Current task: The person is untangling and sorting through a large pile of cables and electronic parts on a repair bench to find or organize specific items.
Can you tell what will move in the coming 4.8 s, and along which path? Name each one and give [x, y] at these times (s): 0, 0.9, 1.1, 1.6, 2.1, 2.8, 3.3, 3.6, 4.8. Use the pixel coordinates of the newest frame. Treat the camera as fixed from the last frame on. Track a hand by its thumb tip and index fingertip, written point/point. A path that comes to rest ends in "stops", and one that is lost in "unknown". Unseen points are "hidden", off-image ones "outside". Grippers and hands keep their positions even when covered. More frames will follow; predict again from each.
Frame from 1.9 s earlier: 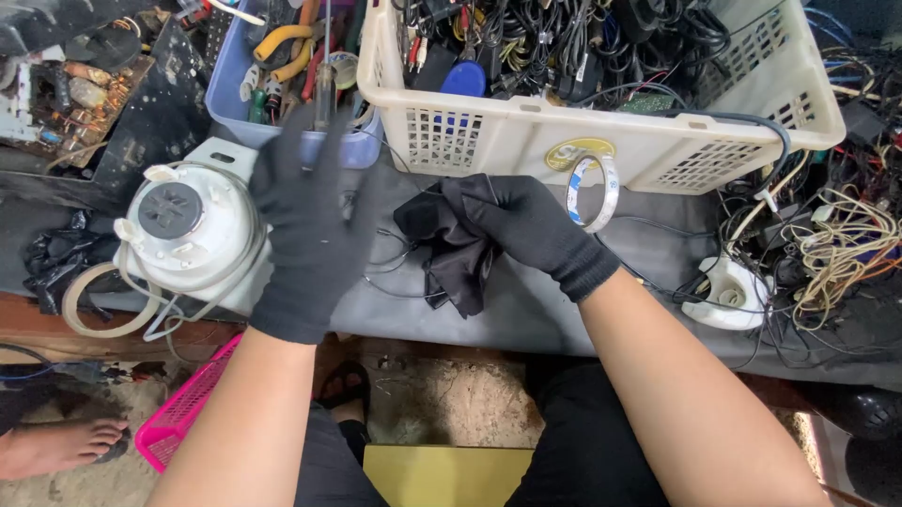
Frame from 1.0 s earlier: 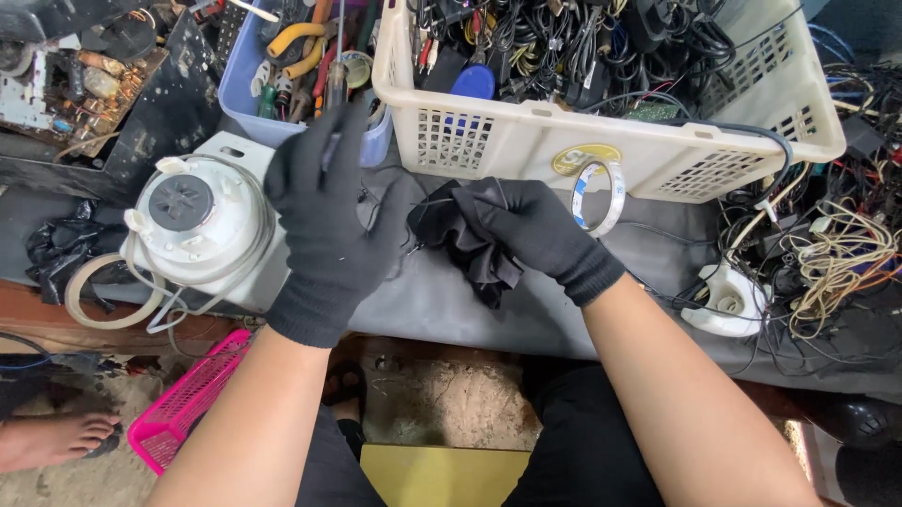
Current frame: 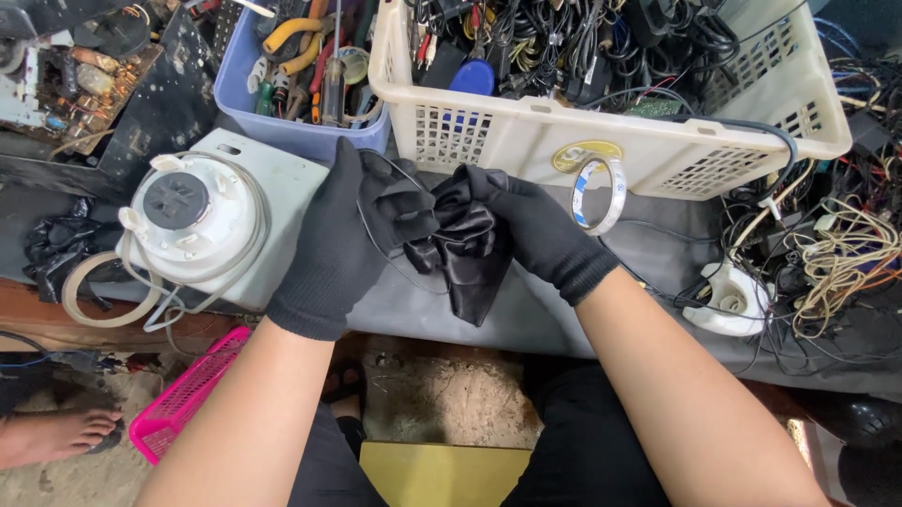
black cloth: [465, 246] [450, 240] [448, 240] [447, 251] [472, 258] [462, 244] [477, 260] [478, 269] [495, 254]
thin black clip microphone cable: [378, 218] [322, 217] [373, 231] [400, 225] [444, 214] [454, 236] [455, 235] [456, 237] [466, 232]
left hand: [346, 145]/[387, 171] [236, 126]/[247, 189] [301, 137]/[308, 199] [347, 150]/[367, 183] [474, 225]/[458, 206] [472, 247]/[460, 241] [467, 236]/[448, 247] [469, 239]/[451, 238] [480, 244]/[455, 247]
right hand: [457, 173]/[445, 178] [469, 169]/[450, 172] [456, 184]/[435, 184] [448, 192]/[436, 183] [461, 167]/[460, 175] [454, 183]/[460, 196] [469, 211]/[474, 200] [480, 205]/[483, 199] [485, 205]/[489, 196]

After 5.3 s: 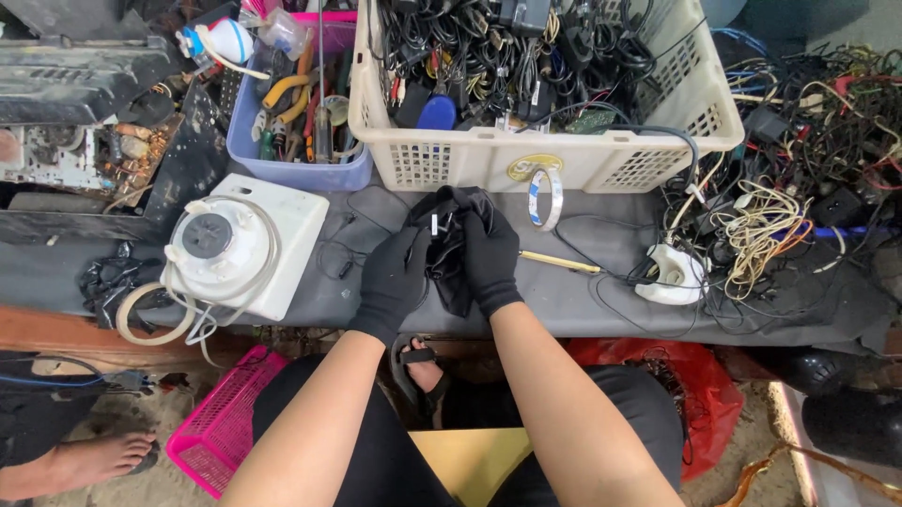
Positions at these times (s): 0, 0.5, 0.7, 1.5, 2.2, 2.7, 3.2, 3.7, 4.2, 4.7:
black cloth: [450, 246] [447, 229] [460, 228] [500, 221] stops
thin black clip microphone cable: [430, 232] [424, 231] [426, 237] [501, 231] [516, 235] [511, 235] [518, 241] [509, 240] [498, 244] [527, 251]
left hand: [433, 238]/[425, 231] [418, 228]/[417, 230] [434, 229]/[427, 229] [500, 243]/[497, 226] [524, 251]/[516, 224] [517, 248]/[504, 228] [496, 261]/[496, 237] [473, 246]/[484, 252] [478, 232]/[485, 224] [502, 263]/[509, 247]
right hand: [466, 215]/[468, 208] [441, 226]/[439, 213] [424, 259]/[424, 247] [524, 220]/[508, 222] [513, 229]/[510, 234] [514, 231]/[512, 237] [563, 202]/[551, 213] [553, 228]/[544, 222] [540, 260]/[525, 200] [551, 207]/[525, 217]

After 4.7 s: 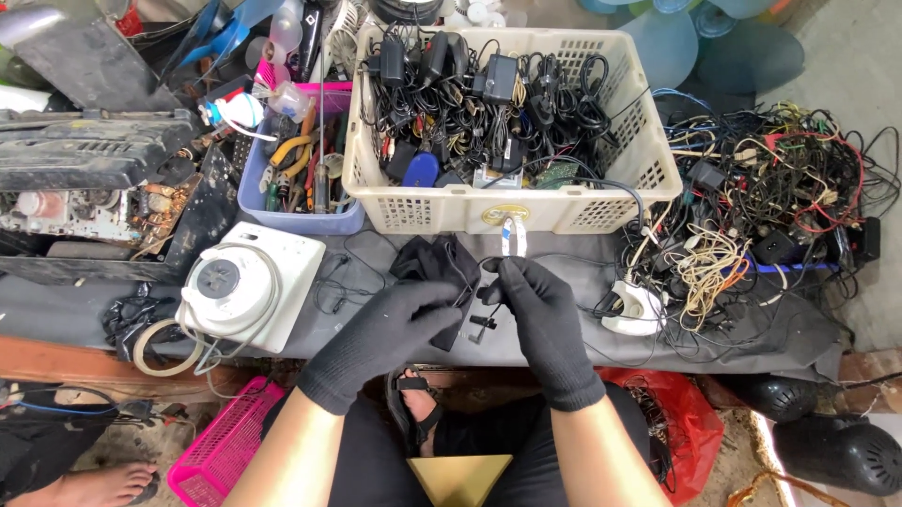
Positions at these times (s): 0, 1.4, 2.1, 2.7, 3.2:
thin black clip microphone cable: [481, 293] [464, 280] [484, 298] [448, 274] [442, 268]
left hand: [458, 304]/[468, 289] [479, 308]/[480, 298] [462, 310]/[461, 312] [428, 264]/[435, 269] [433, 262]/[432, 236]
right hand: [499, 257]/[480, 264] [475, 281]/[454, 269] [508, 254]/[489, 266] [448, 277]/[447, 301] [436, 277]/[436, 299]

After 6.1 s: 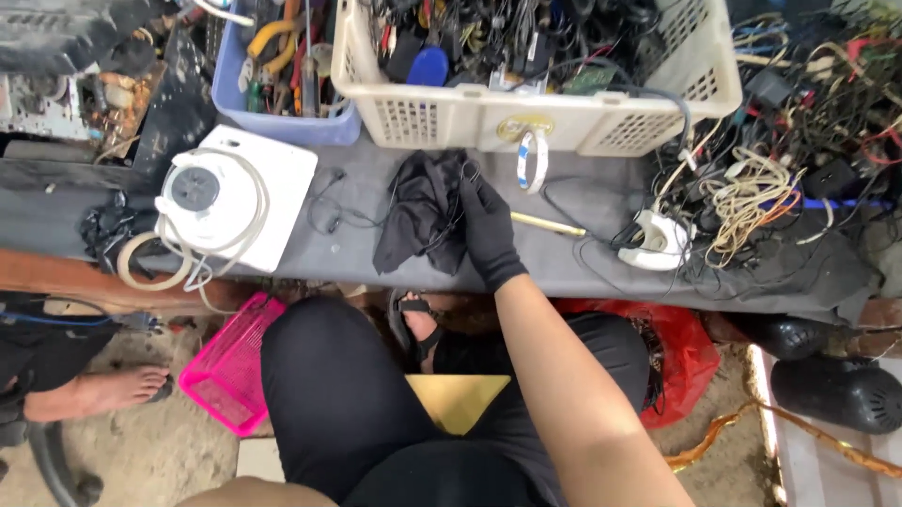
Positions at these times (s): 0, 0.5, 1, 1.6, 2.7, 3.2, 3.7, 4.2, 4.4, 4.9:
thin black clip microphone cable: [462, 183] [463, 181] [460, 179] [436, 183] [450, 183] [444, 183] [445, 182] [450, 181] [479, 175] [443, 186]
right hand: [456, 173]/[462, 164] [450, 175]/[456, 164] [450, 168]/[452, 163] [429, 206]/[421, 203] [447, 195]/[442, 225] [439, 183]/[432, 187] [439, 203]/[431, 211] [435, 188]/[421, 194] [476, 174]/[460, 174] [436, 196]/[428, 209]

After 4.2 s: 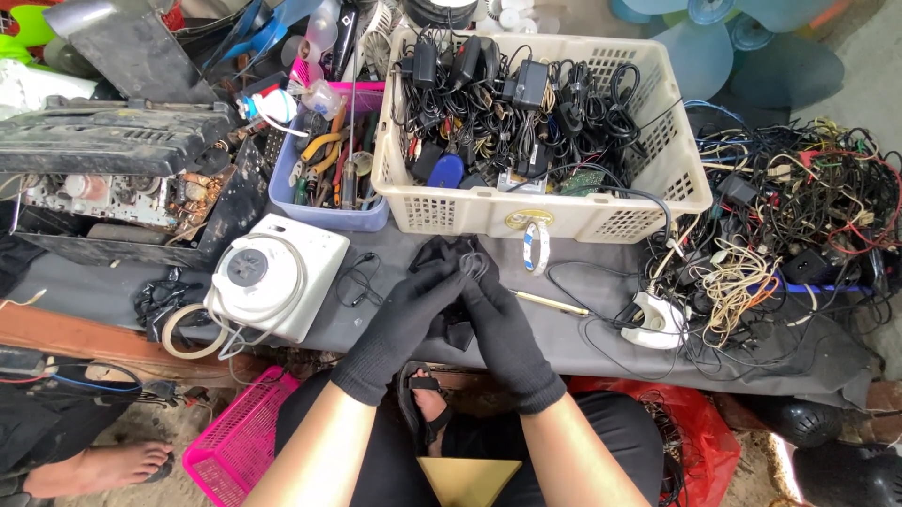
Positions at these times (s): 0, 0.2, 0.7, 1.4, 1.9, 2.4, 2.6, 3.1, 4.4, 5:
thin black clip microphone cable: [472, 266] [496, 261] [464, 269] [471, 263] [470, 265] [500, 255] [497, 275] [437, 303] [460, 282] [481, 268]
left hand: [471, 274]/[473, 259] [474, 296]/[477, 291] [429, 269]/[442, 286] [455, 274]/[455, 263] [462, 267]/[456, 251] [475, 303]/[475, 303] [456, 299]/[455, 303] [440, 275]/[440, 293] [452, 266]/[464, 268] [473, 285]/[463, 261]
right hand: [459, 272]/[446, 276] [493, 260]/[480, 260] [459, 278]/[451, 289] [463, 276]/[455, 274] [457, 273]/[448, 297] [489, 252]/[480, 246] [486, 261]/[475, 267] [442, 299]/[440, 321] [445, 282]/[443, 311] [463, 267]/[445, 288]

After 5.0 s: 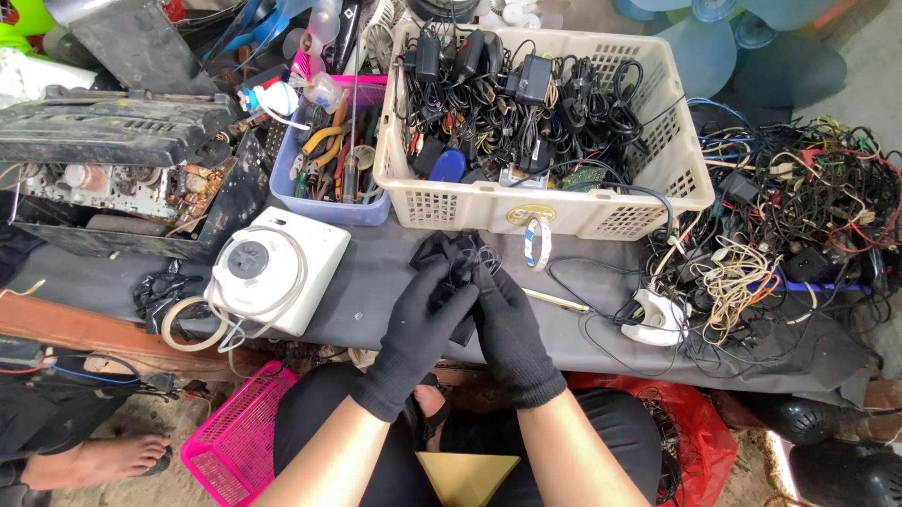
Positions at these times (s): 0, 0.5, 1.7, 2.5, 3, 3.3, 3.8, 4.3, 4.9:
thin black clip microphone cable: [485, 262] [479, 261] [503, 261] [514, 265] [478, 273] [459, 280] [457, 280] [458, 279] [449, 289]
left hand: [476, 279]/[466, 255] [473, 288]/[459, 262] [471, 309]/[463, 306] [468, 307]/[481, 308] [450, 290]/[453, 310] [448, 267]/[445, 298] [447, 265]/[447, 289] [461, 280]/[457, 283] [448, 269]/[450, 281]
right hand: [466, 261]/[448, 282] [473, 270]/[471, 269] [486, 260]/[474, 253] [527, 244]/[511, 253] [479, 258]/[473, 283] [454, 280]/[454, 307] [453, 278]/[449, 309] [451, 279]/[445, 278] [443, 292]/[444, 314]

